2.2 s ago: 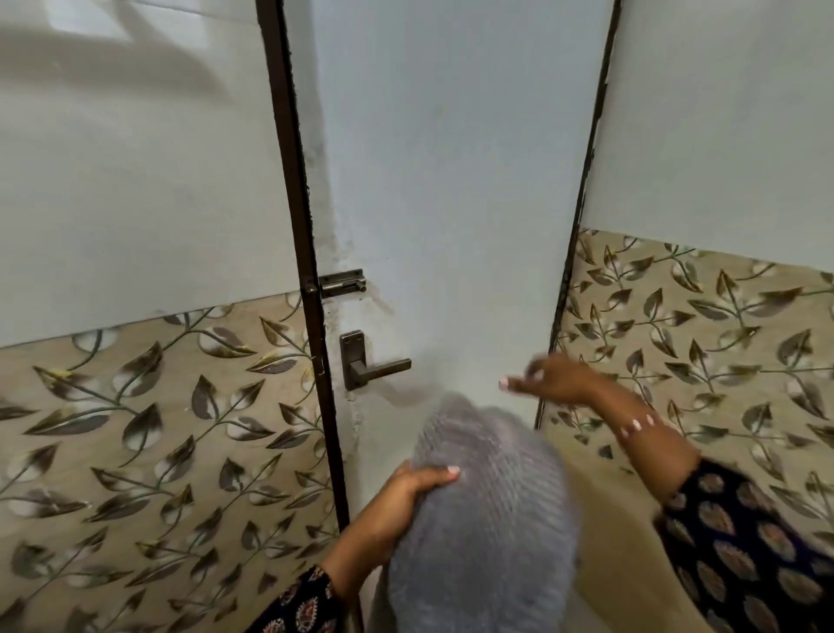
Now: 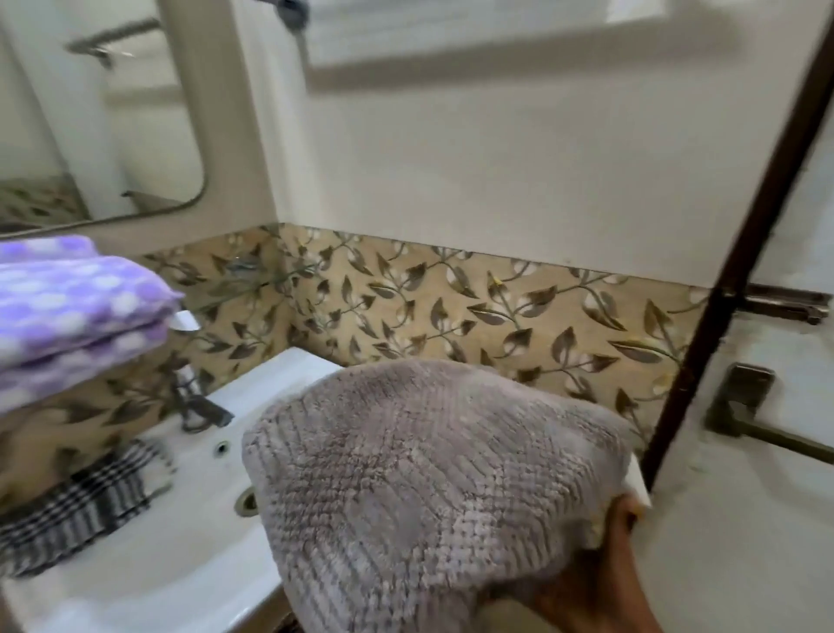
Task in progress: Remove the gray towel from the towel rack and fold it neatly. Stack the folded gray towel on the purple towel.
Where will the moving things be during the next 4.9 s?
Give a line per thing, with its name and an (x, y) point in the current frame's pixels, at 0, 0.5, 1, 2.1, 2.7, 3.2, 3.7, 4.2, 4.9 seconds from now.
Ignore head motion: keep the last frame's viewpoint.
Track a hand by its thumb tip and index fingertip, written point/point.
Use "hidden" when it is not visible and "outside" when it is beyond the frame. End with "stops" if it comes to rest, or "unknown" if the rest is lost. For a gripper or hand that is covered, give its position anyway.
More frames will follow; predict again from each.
gray textured towel: hidden hidden (203, 297) (213, 253) (223, 257) (226, 255) (225, 253) (226, 255) (223, 259)

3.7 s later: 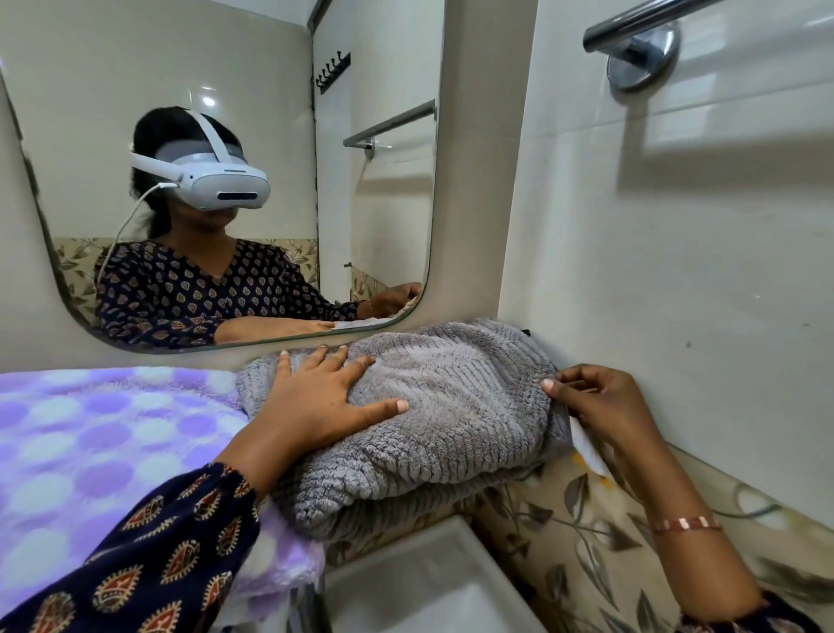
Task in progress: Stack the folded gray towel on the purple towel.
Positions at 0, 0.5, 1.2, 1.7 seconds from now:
left hand: (403, 404)/(378, 344) (403, 403)/(377, 344) (410, 391)/(364, 337) (412, 414)/(361, 353)
right hand: (542, 386)/(547, 386) (612, 421)/(601, 420) (462, 365)/(496, 336) (414, 367)/(439, 332)

